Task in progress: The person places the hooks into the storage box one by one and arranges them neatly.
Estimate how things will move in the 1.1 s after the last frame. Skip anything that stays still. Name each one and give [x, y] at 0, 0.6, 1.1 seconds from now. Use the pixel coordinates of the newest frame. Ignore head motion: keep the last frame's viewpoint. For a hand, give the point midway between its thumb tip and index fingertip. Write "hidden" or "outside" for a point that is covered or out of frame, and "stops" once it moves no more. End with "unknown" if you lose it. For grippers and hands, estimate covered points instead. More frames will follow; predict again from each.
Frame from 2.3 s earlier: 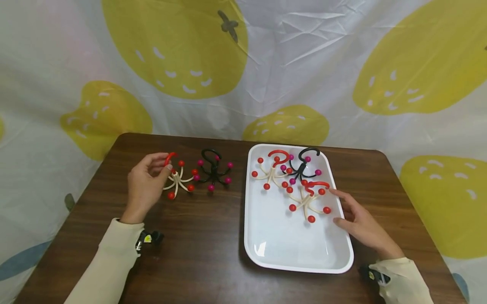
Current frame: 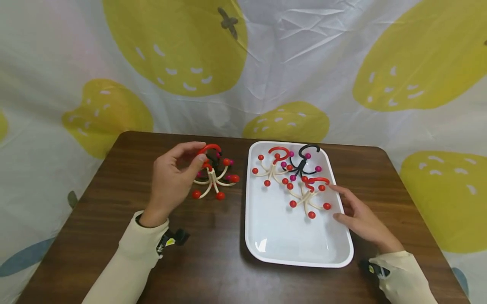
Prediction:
cream hanger with red hook and red ball tips: [212, 174] [243, 178] [264, 184]
left hand: [212, 151] [247, 154] [271, 160]

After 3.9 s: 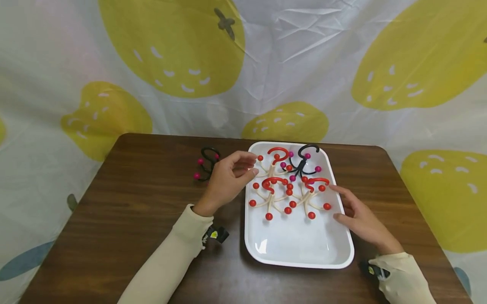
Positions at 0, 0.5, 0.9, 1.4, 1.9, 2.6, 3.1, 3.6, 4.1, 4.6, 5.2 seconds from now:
black hanger hook with pink ball tips: [210, 168] [210, 168] [210, 168] [210, 168] [212, 169] [210, 169] [208, 172] [208, 174] [213, 179] [225, 196] [250, 216]
left hand: [259, 164] [240, 154] [222, 148] [213, 148] [214, 150] [211, 153] [207, 153] [208, 155] [213, 160] [228, 175] [256, 191]

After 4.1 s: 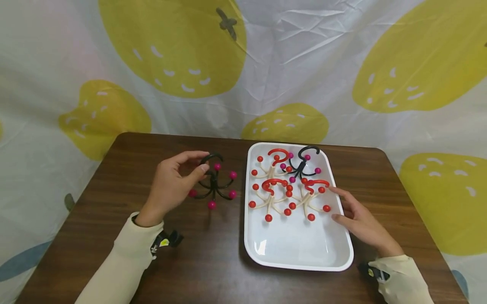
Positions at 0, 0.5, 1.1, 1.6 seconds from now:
black hanger hook with pink ball tips: [214, 182] [226, 199] [251, 218] [271, 224]
left hand: [214, 162] [228, 176] [256, 193] [279, 201]

